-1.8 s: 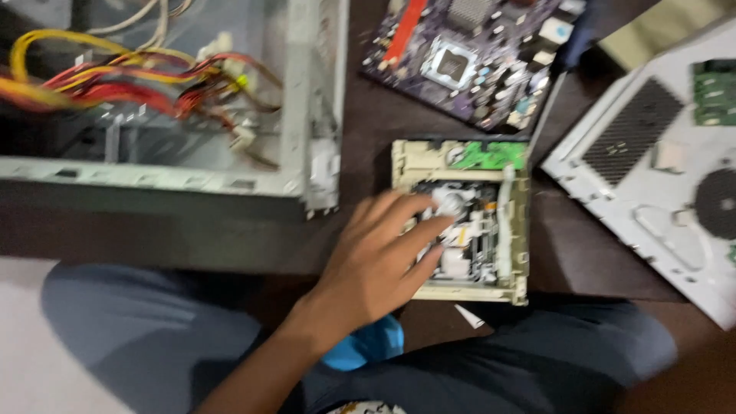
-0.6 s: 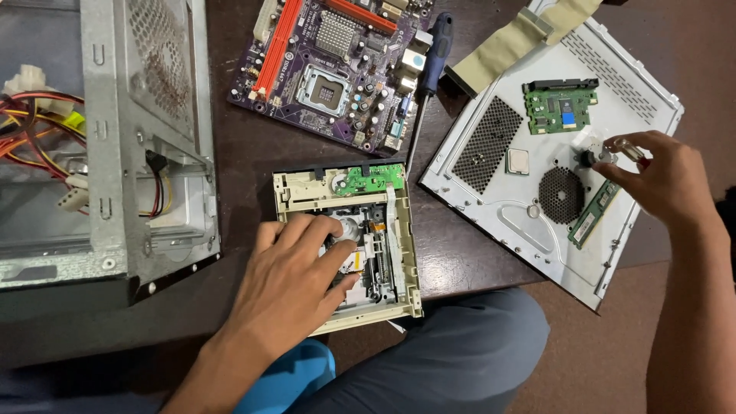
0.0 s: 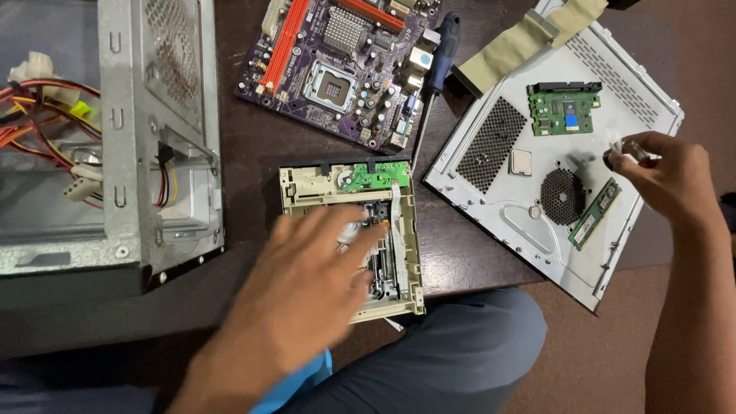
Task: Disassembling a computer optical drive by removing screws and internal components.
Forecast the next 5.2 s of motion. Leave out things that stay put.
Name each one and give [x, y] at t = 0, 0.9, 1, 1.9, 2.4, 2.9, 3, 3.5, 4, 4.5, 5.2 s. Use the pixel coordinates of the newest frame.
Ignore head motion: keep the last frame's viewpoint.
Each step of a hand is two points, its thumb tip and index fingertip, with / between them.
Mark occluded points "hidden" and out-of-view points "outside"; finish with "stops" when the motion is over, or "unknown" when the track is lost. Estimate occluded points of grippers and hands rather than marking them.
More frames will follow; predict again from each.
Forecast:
small screwdriver with clear and red handle: [634, 151] hidden hidden [419, 229] [446, 220] [412, 225] [412, 225] [412, 228] [413, 229] [412, 229] [400, 226]
left hand: [365, 281]/[385, 233] [338, 279]/[344, 240] [342, 285]/[337, 255] [364, 289]/[354, 245] [361, 365]/[368, 338] [363, 322]/[374, 287] [350, 278]/[366, 252] [377, 254]/[383, 234] [375, 248]/[381, 240] [379, 247]/[383, 236] [369, 242]/[377, 245]
right hand: [611, 164]/[626, 150] [617, 173]/[642, 143] unknown

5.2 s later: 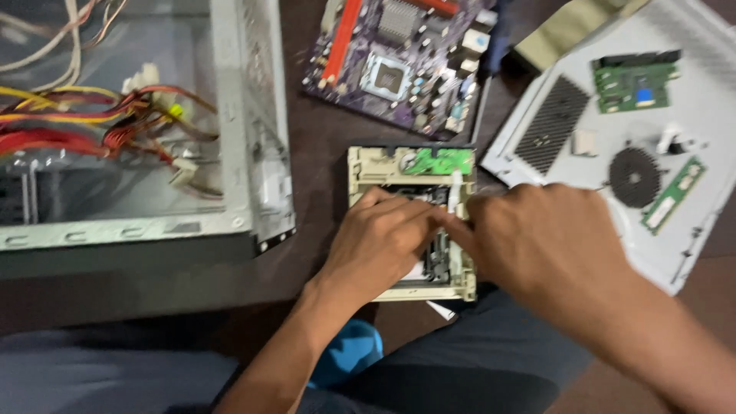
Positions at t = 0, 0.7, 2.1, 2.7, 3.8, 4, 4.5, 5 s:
small screwdriver with clear and red handle: [451, 215] hidden [439, 215] hidden [289, 294] [280, 290] [293, 288] [303, 291]
left hand: [420, 231]/[428, 234] [418, 232]/[422, 227] [431, 228]/[418, 219] [403, 245]/[394, 243] [318, 296]/[318, 289] [310, 291]/[309, 282] [321, 291]/[323, 284] [328, 296]/[330, 288]
right hand: [443, 219]/[507, 247] [458, 235]/[446, 206] [449, 225]/[439, 187] [441, 225]/[445, 217] [462, 219]/[463, 212] [458, 220]/[465, 218] [458, 221]/[458, 216] [460, 224]/[451, 204]

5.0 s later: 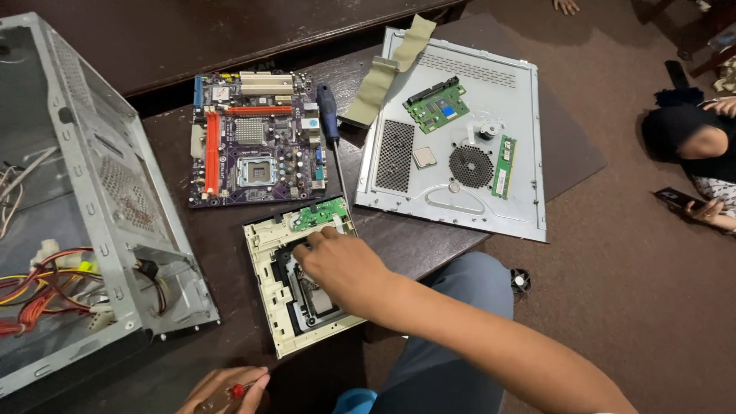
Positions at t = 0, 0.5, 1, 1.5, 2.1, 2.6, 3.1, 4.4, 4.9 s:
small screwdriver with clear and red handle: [235, 392] [231, 393] [230, 391] [236, 386] [265, 312] [307, 243] [329, 240] [359, 368] [268, 359]
small white plastic drive piece: hidden hidden hidden [331, 279] [331, 279] hidden hidden [407, 333] [505, 225]
left hand: [263, 385]/[261, 377] [261, 387]/[260, 377] [255, 389]/[255, 383] [264, 380]/[260, 375] [286, 316]/[291, 313] [300, 281]/[291, 280] [305, 280]/[302, 258] [408, 343]/[367, 350] [343, 363]/[293, 360]
right hand: [332, 268]/[316, 256] [329, 265]/[314, 251] [330, 272]/[330, 263] [368, 259]/[364, 258] [524, 226]/[525, 223] [529, 218]/[528, 212] [510, 254]/[512, 249] [411, 346]/[406, 322] [513, 229]/[513, 222]

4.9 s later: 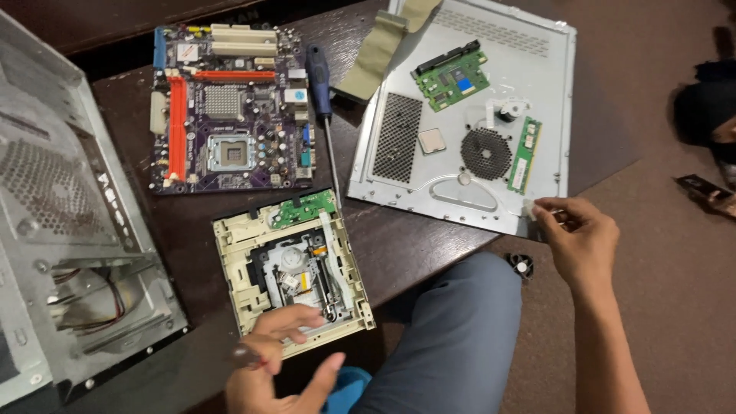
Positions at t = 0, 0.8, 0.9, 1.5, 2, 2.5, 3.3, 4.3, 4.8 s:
small screwdriver with clear and red handle: [253, 359] [331, 220] [352, 224] [313, 255] [341, 249] [389, 226] [329, 264] [290, 319] [249, 336]
left hand: [336, 362]/[280, 362] [245, 293]/[240, 252] [258, 310]/[252, 279] [272, 301]/[262, 276] [277, 307]/[263, 282] [278, 308]/[259, 281] [276, 359]/[262, 334] [269, 374]/[256, 353] [252, 350]/[257, 327]
right hand: [539, 213]/[540, 204] [319, 211]/[330, 171] [344, 215]/[351, 170] [310, 268]/[312, 231] [343, 261]/[340, 228] [390, 220]/[390, 215] [338, 265]/[330, 234] [288, 331]/[289, 312] [273, 354]/[250, 336]

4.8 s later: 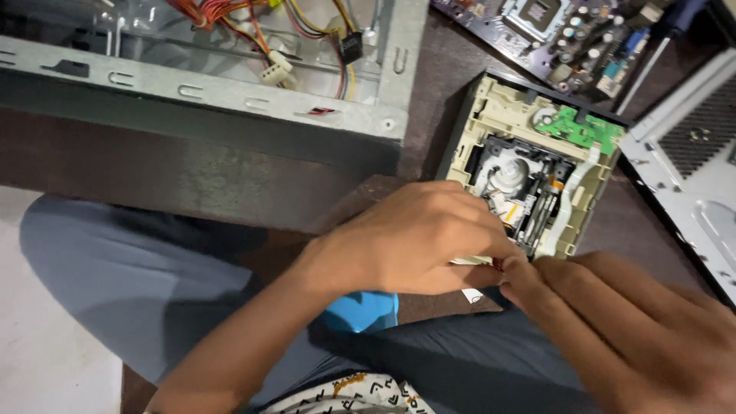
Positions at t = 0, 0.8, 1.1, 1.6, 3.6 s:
small screwdriver with clear and red handle: [501, 265] [510, 259] [512, 261] [512, 261] [735, 238]
left hand: [487, 278]/[513, 261] [488, 276]/[523, 249] [504, 284]/[535, 251] [501, 272]/[519, 261] [474, 259]/[462, 265]
right hand: [528, 307]/[522, 272] [555, 311]/[511, 272] [565, 309]/[529, 266] [561, 311]/[536, 269] outside

